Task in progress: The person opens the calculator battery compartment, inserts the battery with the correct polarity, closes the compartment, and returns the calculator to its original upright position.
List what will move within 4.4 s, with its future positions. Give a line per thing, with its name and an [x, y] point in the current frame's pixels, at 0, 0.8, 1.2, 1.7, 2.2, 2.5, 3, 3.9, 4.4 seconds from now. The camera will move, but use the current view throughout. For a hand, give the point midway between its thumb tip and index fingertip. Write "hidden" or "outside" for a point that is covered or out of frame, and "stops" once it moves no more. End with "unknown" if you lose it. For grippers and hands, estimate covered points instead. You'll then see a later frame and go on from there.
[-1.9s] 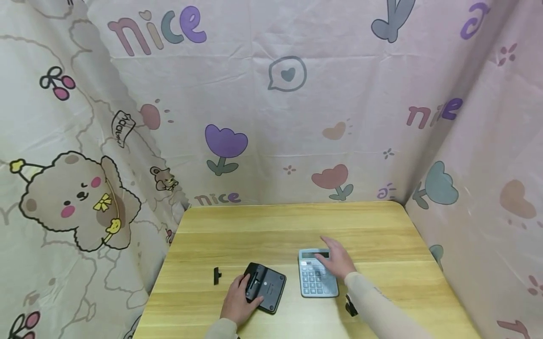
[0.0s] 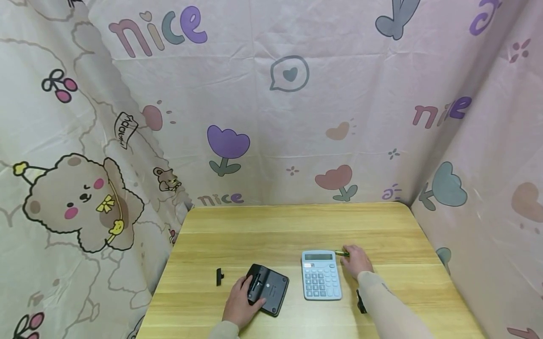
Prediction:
green and gold battery: [342, 253] [342, 255] [342, 256] [343, 256] [343, 251] [344, 246] [346, 242] [338, 237] [328, 237]
right hand: [339, 255] [339, 260] [339, 261] [342, 262] [341, 256] [340, 250] [340, 245] [329, 240] [320, 239]

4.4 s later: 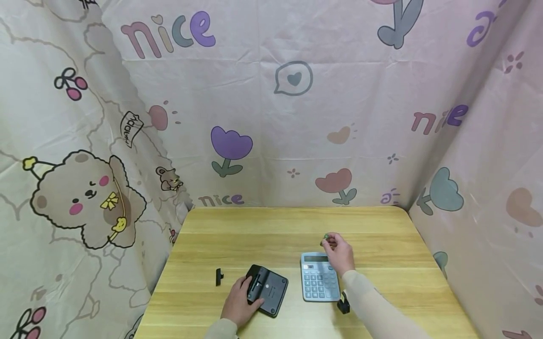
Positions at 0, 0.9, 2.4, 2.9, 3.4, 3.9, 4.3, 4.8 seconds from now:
green and gold battery: [328, 238] [303, 245] [268, 267] [261, 272] [259, 276] [257, 281] [254, 286] [254, 285]
right hand: [320, 240] [294, 248] [259, 271] [253, 276] [250, 280] [249, 285] stops

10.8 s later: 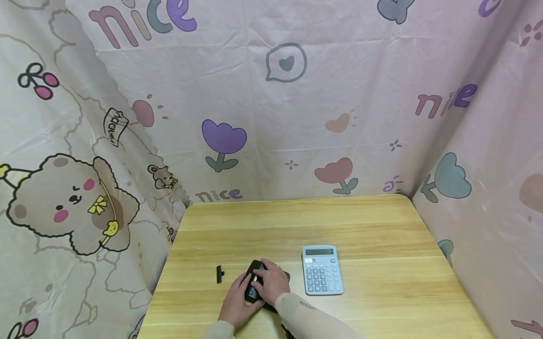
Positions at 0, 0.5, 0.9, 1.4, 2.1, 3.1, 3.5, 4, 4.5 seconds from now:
right hand: [247, 279] [247, 279] [248, 282] [255, 286] [261, 292] unknown

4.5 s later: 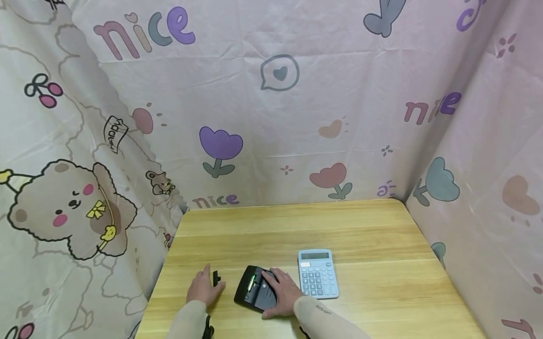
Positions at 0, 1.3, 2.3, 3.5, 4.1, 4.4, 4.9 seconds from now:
black battery cover: [216, 279] [218, 278] [227, 277] [245, 281] [251, 283] stops
left hand: [208, 277] [209, 285] [221, 282] [239, 286] [245, 289] stops

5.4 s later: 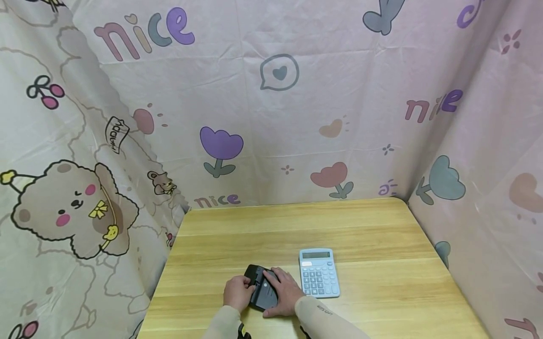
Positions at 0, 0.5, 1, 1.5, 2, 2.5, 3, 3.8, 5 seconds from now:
black calculator: hidden hidden [260, 289] [259, 289] [259, 289] [259, 289] [259, 290] [260, 290] [262, 272]
left hand: [247, 288] [247, 287] [248, 285] [248, 285] [248, 284] [248, 285] [245, 287] [241, 286] [248, 261]

